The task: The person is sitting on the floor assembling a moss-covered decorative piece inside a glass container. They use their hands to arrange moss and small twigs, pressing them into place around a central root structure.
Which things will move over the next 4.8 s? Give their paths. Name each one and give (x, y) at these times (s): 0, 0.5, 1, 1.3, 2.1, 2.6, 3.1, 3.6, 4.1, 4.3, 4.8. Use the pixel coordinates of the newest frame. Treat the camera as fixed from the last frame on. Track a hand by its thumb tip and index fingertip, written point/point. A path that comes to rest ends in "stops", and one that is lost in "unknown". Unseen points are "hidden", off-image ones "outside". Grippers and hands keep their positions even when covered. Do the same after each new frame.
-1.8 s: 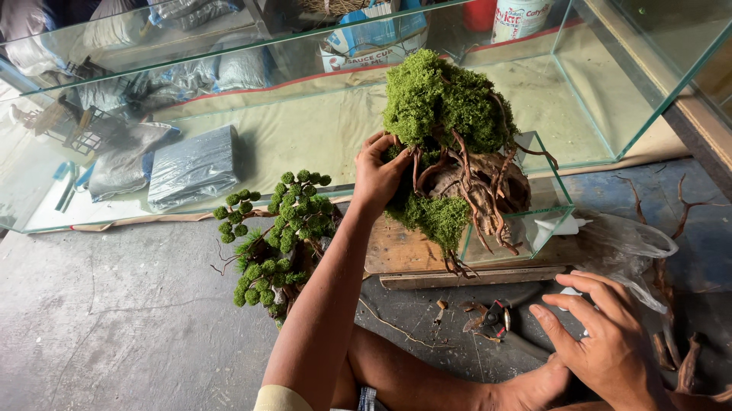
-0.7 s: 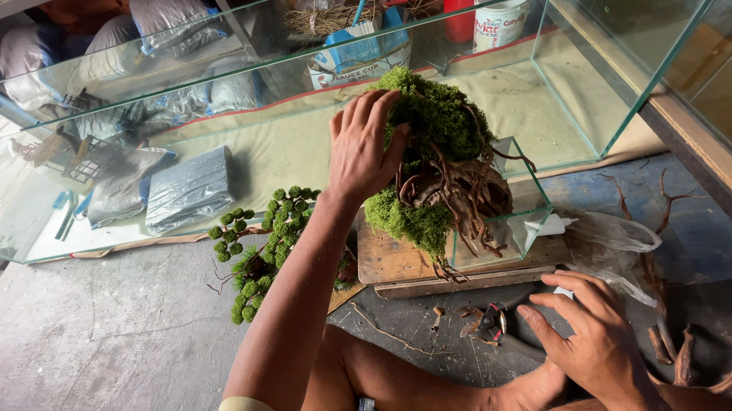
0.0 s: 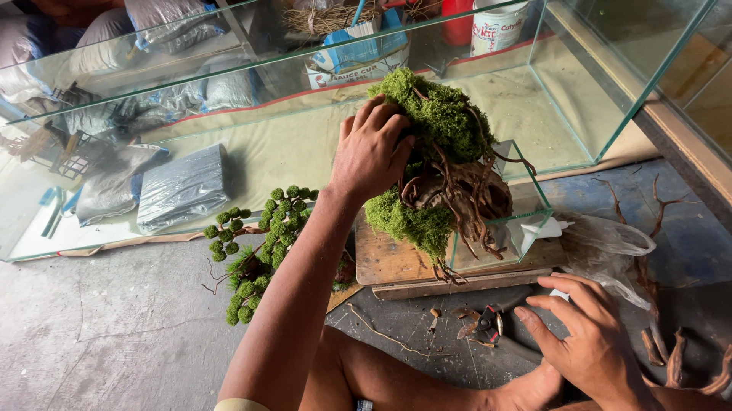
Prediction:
left hand: (411, 140)/(408, 126) (423, 152)/(439, 128) (430, 161)/(435, 129) (425, 160)/(432, 132) (427, 162)/(420, 152) (418, 163)/(417, 154) (421, 165)/(423, 125) (427, 168)/(442, 129) (406, 166)/(419, 122) (407, 170)/(421, 121) (421, 159)/(429, 106)
right hand: (522, 312)/(529, 301) (524, 312)/(532, 301) (509, 252)/(519, 239) (466, 151)/(457, 131) (470, 161)/(446, 140) (472, 154)/(460, 135) (474, 161)/(461, 129) (470, 163)/(464, 140) (453, 153)/(436, 127) (451, 153)/(436, 129) (484, 124)/(486, 112)

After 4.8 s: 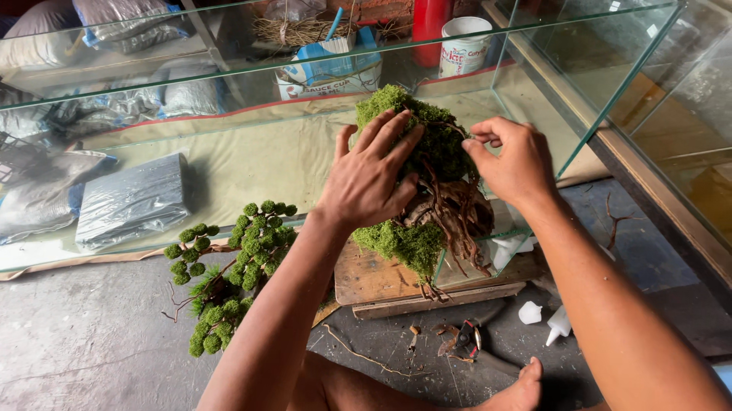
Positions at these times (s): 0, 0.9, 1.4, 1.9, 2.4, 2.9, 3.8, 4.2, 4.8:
left hand: (413, 180)/(422, 127) (408, 141)/(396, 104) (394, 119)/(385, 90) (413, 125)/(415, 123) (418, 115)/(416, 99) (441, 106)/(445, 86) (369, 322)/(363, 316) (375, 330)/(368, 326) (376, 337)/(370, 332)
right hand: (469, 146)/(471, 135) (466, 151)/(465, 137) (465, 144)/(456, 133) (465, 146)/(454, 135) (467, 146)/(461, 131) (529, 177)/(524, 167) (489, 251)/(505, 245) (467, 263)/(489, 264) (461, 264)/(479, 264)

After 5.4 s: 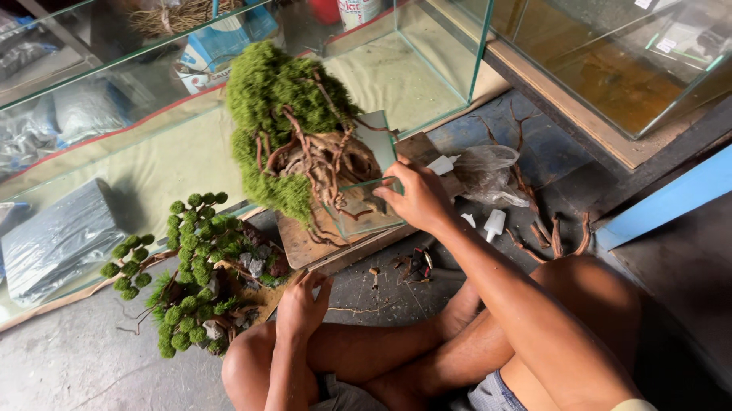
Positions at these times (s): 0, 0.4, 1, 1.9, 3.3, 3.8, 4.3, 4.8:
right hand: (377, 192)/(390, 183) (375, 186)/(380, 157) (338, 124)/(342, 126) (358, 134)/(358, 124) (348, 112)/(348, 103) (340, 116)/(337, 114) (337, 119)/(336, 116) (354, 131)/(337, 116)

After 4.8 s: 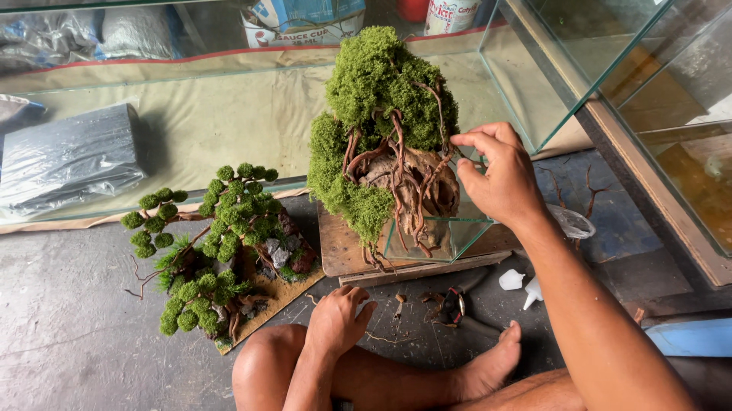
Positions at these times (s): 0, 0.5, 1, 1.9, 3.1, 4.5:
curved brown twig: hidden hidden hidden hidden (445, 186) (419, 272)
left hand: (374, 303)/(364, 302) (372, 304)/(363, 303) (373, 304)/(362, 301) (375, 305)/(364, 299) (372, 307)/(364, 300) (392, 240)/(391, 230)
right hand: (468, 162)/(453, 139) (415, 260)/(441, 242) (402, 234)/(431, 250) (412, 231)/(428, 246) (472, 202)/(477, 214) (441, 306)/(449, 302)

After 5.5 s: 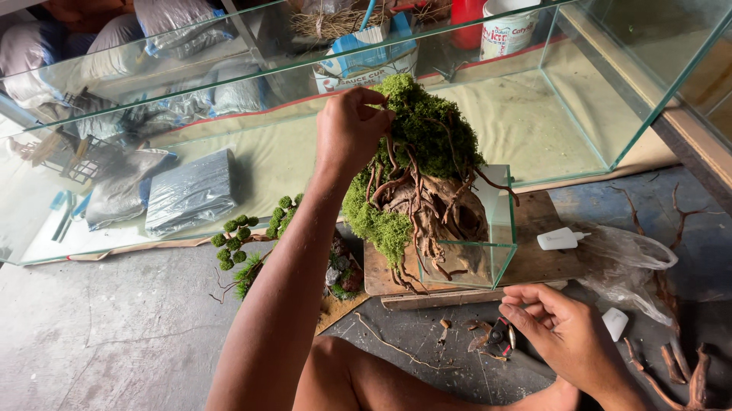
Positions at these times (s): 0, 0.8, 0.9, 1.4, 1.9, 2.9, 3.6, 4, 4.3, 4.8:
curved brown twig: (388, 139) (387, 137) (385, 131) (385, 117) (386, 120) (390, 124) (376, 112) (402, 118) (409, 114) (402, 127)
left hand: (391, 115)/(383, 102) (380, 124)/(376, 110) (383, 119)/(372, 106) (375, 102)/(373, 86) (375, 108)/(380, 91) (390, 105)/(378, 80) (374, 93)/(376, 89) (388, 109)/(378, 87) (389, 106)/(389, 92) (382, 97)/(385, 86)
right hand: (508, 312)/(504, 294) (509, 314)/(505, 298) (508, 314)/(505, 299) (509, 315)/(505, 301) (509, 316)/(507, 301) (413, 212)/(414, 188) (402, 149)/(396, 143) (433, 153)/(435, 143) (439, 148)/(435, 134) (438, 151)/(427, 140)

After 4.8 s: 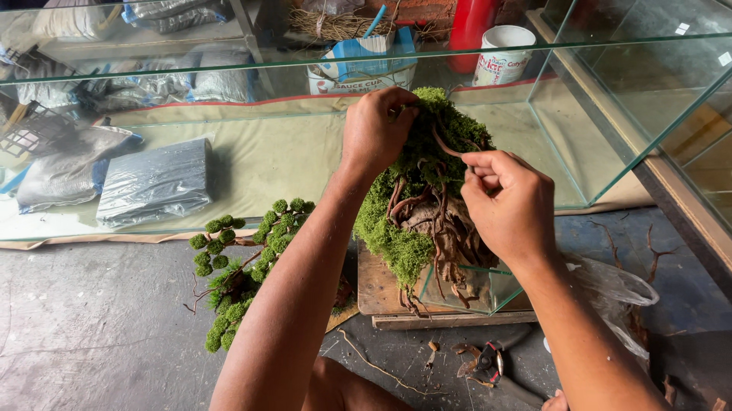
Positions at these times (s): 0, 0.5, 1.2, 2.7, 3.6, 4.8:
left hand: (415, 110)/(419, 99) (426, 122)/(424, 108) (426, 160)/(428, 110) (449, 162)/(433, 111) (455, 165)/(428, 109) (439, 183)/(442, 176)
right hand: (477, 174)/(467, 161) (453, 174)/(449, 164) (454, 174)/(447, 167) (491, 283)/(488, 265) (522, 344)/(519, 328) (528, 342)/(527, 327)

